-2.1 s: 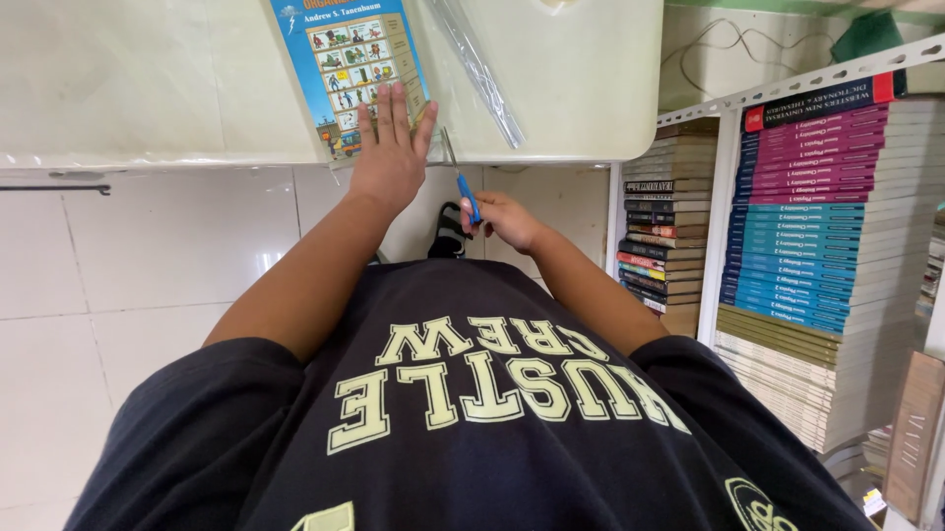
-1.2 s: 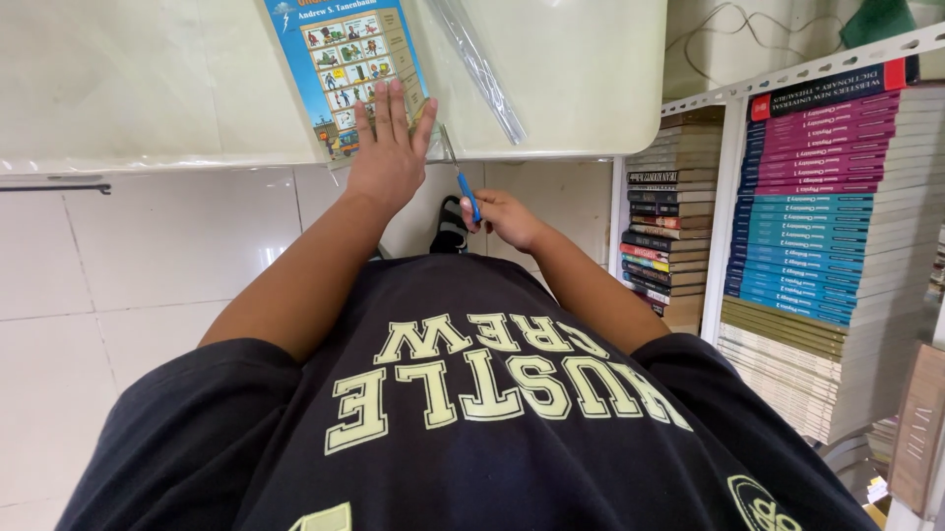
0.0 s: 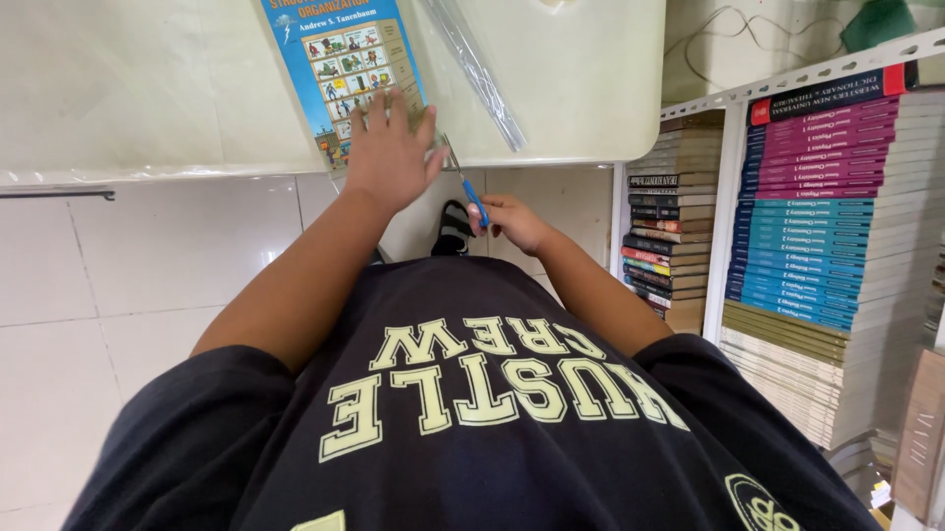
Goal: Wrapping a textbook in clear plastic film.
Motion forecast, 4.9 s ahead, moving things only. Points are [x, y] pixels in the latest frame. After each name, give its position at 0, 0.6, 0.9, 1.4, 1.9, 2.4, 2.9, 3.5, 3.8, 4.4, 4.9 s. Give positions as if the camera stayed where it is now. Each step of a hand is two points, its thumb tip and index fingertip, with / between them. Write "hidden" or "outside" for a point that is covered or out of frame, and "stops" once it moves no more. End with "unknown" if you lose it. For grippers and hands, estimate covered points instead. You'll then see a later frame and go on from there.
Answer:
blue-handled scissors: [465, 181] [460, 179] [460, 178] [459, 176] [458, 175] [457, 170] [457, 166] [458, 164] [458, 159] [459, 151] [460, 146]
left hand: [441, 150]/[428, 105] [440, 143]/[421, 84] [440, 144]/[421, 85] [441, 144]/[422, 86] [441, 145]/[422, 86] [443, 146]/[422, 86] [442, 147]/[424, 88] [442, 148]/[424, 87] [442, 150]/[424, 88] [445, 151]/[427, 91] [446, 153]/[430, 94]
right hand: [472, 208]/[476, 224] [464, 207]/[470, 226] [462, 208]/[470, 226] [461, 204]/[468, 221] [460, 206]/[467, 223] [459, 197]/[466, 215] [459, 195]/[464, 212] [459, 193]/[467, 209] [458, 186]/[469, 204] [458, 175]/[469, 200] [461, 167]/[472, 195]

